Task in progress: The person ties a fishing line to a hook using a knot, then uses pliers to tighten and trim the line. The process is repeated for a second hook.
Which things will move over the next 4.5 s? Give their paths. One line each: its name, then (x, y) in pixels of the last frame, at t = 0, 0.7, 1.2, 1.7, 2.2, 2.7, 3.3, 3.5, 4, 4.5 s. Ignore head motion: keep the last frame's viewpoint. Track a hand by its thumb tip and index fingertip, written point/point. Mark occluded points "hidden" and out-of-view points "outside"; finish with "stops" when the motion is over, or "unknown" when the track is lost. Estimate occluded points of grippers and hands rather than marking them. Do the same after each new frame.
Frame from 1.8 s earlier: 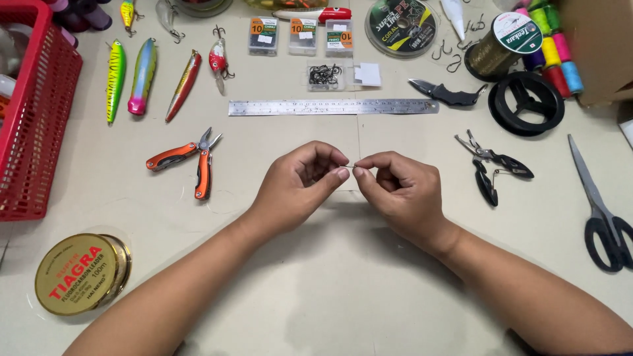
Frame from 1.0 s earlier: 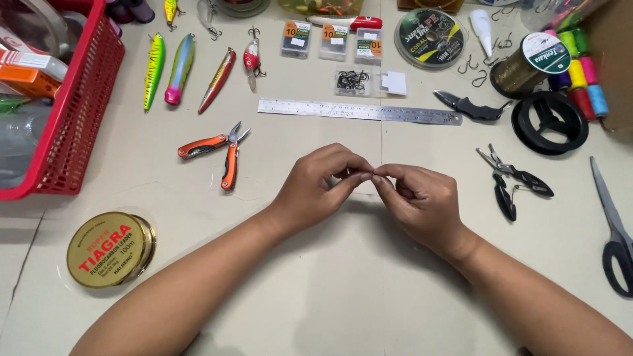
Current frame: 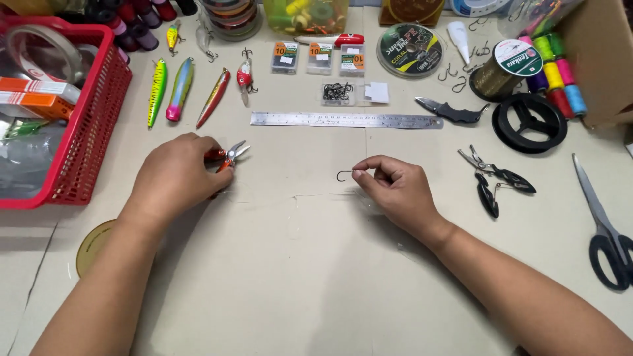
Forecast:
orange-handled pliers: (224, 160) (141, 95) (316, 175) (309, 190) (309, 192) (315, 178) (313, 176) stops
black fishing hook: (343, 175) (343, 175) (343, 181) (336, 202) (334, 199) (336, 180) (335, 178) (335, 176) (334, 173) (333, 170)
clear fishing line: (354, 172) (354, 171) (353, 177) (343, 195) (343, 193) (349, 177) (348, 174) stops
left hand: (230, 170)/(216, 154) (117, 98)/(147, 85) (310, 176)/(330, 171) (309, 195)/(322, 195) (309, 196)/(318, 200) (314, 184)/(324, 179) (312, 182)/(322, 178) (311, 182)/(323, 177) (311, 180)/(321, 175) (309, 177)/(322, 173)
right hand: (361, 175)/(357, 173) (358, 174)/(356, 176) (359, 180)/(353, 177) (349, 197)/(343, 196) (350, 197)/(344, 194) (355, 181)/(350, 177) (356, 175)/(352, 173) stops

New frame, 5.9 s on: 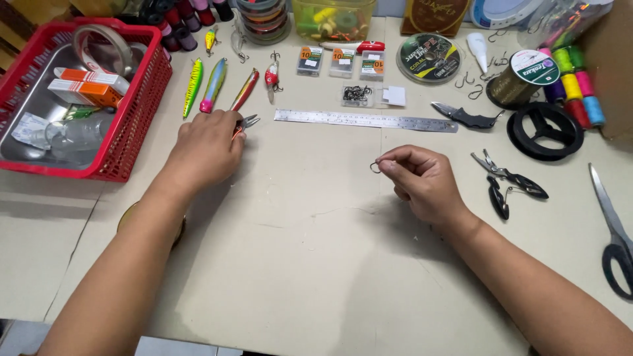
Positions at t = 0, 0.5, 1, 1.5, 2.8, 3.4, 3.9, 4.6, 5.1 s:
black-handled split-ring pliers: (505, 181) (505, 181) (505, 181) (505, 181) (505, 181) (476, 153) (382, 158) (374, 160) (370, 159)
black fishing hook: (376, 166) (360, 172) (357, 169) (354, 172) (348, 158) (346, 155) stops
clear fishing line: (380, 162) (367, 168) (363, 167) (360, 169) (354, 159) (353, 156) (349, 158) stops
left hand: (240, 138)/(238, 122) (288, 144)/(291, 127) (354, 180)/(353, 180) (347, 174)/(335, 193) (341, 159)/(346, 162) (340, 157)/(341, 162) (339, 157)/(342, 160) (339, 162)/(345, 152) (337, 160)/(318, 139)
right hand: (384, 164)/(380, 159) (372, 169)/(370, 168) (370, 168)/(365, 164) (367, 166)/(360, 163) (467, 175)/(494, 144) (480, 166)/(448, 143) (371, 164)/(377, 137) (367, 162)/(374, 140) (366, 163)/(373, 140)

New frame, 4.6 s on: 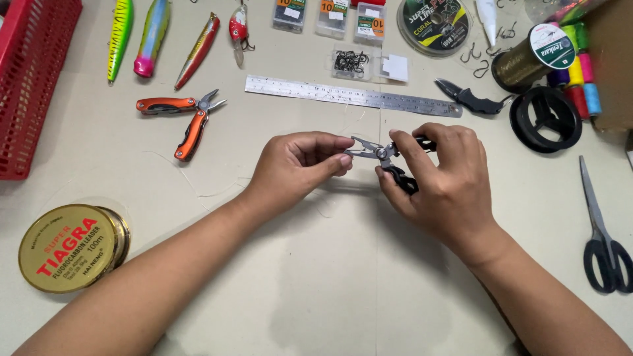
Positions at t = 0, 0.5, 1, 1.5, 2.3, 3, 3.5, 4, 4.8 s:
black-handled split-ring pliers: (391, 158) (387, 158) (385, 160) (385, 161) (524, 178) (547, 209) stops
black fishing hook: (353, 152) (352, 152) (352, 153) (353, 154) (354, 140) (360, 158) (366, 167) (365, 158) (357, 146)
black fishing hook: (440, 221) (440, 221) (440, 221) (440, 221) (440, 221) (440, 221) hidden hidden (456, 224)
clear fishing line: (361, 151) (359, 151) (359, 153) (359, 154) (365, 140) (368, 160) (378, 166) (379, 151) (376, 146)
left hand: (346, 159)/(352, 145) (346, 159)/(320, 127) (346, 162)/(322, 129) (348, 161)/(323, 131) (346, 148)/(352, 128) (348, 160)/(353, 151) (360, 169)/(356, 170) (359, 166)/(358, 169) (348, 150)/(347, 153)
right hand: (383, 162)/(397, 135) (381, 162)/(394, 134) (380, 164)/(395, 138) (367, 166)/(398, 144) (519, 184)/(538, 164) (370, 174)/(358, 132) (392, 170)/(384, 166) (397, 147)/(387, 146) (392, 149)/(383, 144)

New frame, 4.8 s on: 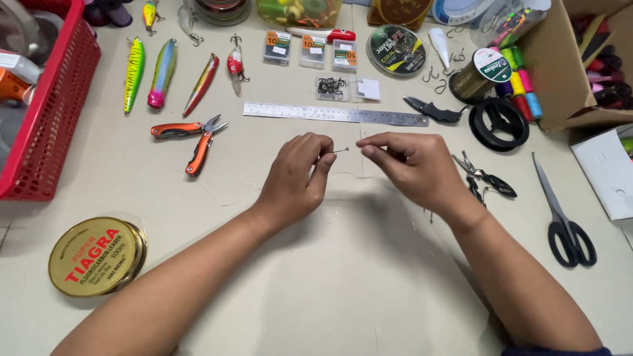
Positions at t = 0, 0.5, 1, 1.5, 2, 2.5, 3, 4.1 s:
black fishing hook: (339, 150) (349, 160) (367, 158) (383, 157) (398, 155) (406, 160) (410, 170) hidden
black fishing hook: (430, 215) (457, 205) (487, 193) (415, 192) hidden hidden hidden hidden
clear fishing line: (354, 148) (358, 156) (379, 166) (374, 156) (361, 165) (363, 179) (362, 178) (346, 162)
left hand: (331, 154)/(332, 157) (342, 166)/(340, 163) (328, 139)/(303, 107) (335, 161)/(320, 193) (327, 157)/(325, 168) (314, 154)/(328, 145) (314, 160)/(320, 138) (328, 167)/(334, 161)
right hand: (366, 149)/(360, 146) (373, 169)/(371, 139) (389, 166)/(386, 158) (424, 139)/(418, 135) (411, 177)/(396, 164) (418, 173)/(412, 169) (417, 179)/(415, 178) (370, 155)/(361, 157)

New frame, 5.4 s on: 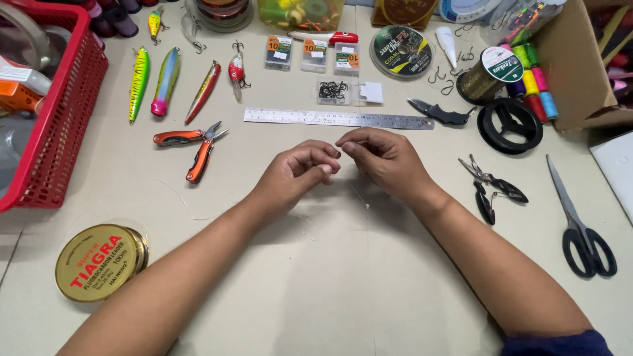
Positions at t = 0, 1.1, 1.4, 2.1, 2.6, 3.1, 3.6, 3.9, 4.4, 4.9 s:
black-handled split-ring pliers: (489, 185) (485, 182) (512, 159) (370, 177) (353, 176) (352, 169) (347, 168) (349, 165) (350, 169) (352, 170)
clear fishing line: (342, 164) (341, 179) (341, 175) (338, 179) (335, 179) (329, 164) (331, 164) (332, 162) (329, 167) (333, 167)
left hand: (330, 168)/(339, 164) (328, 161)/(340, 144) (330, 171)/(346, 144) (335, 176)/(352, 149) (330, 178)/(340, 133) (325, 162)/(322, 161) (331, 165)/(330, 158) (329, 165)/(331, 157) (327, 167)/(303, 140) (332, 171)/(303, 126)
right hand: (346, 145)/(340, 146) (482, 207)/(493, 172) (537, 179)/(502, 152) (371, 193)/(378, 162) (353, 190)/(365, 158) (353, 187)/(380, 170) (346, 184)/(370, 171) (347, 182)/(372, 170) (346, 188)/(371, 177) (346, 186)/(371, 178)

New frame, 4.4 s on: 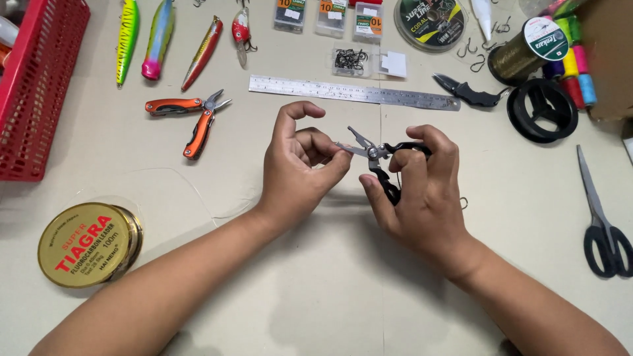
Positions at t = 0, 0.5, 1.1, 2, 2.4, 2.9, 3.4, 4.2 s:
black-handled split-ring pliers: (380, 158) (383, 160) (385, 160) (384, 164) (384, 163) (385, 164) (385, 163) (391, 167)
left hand: (347, 152)/(321, 119) (353, 156)/(323, 102) (355, 159)/(320, 95) (354, 161)/(319, 107) stops
right hand: (368, 176)/(397, 166) (368, 175)/(398, 167) (369, 177)/(392, 140) (369, 177)/(390, 144) stops

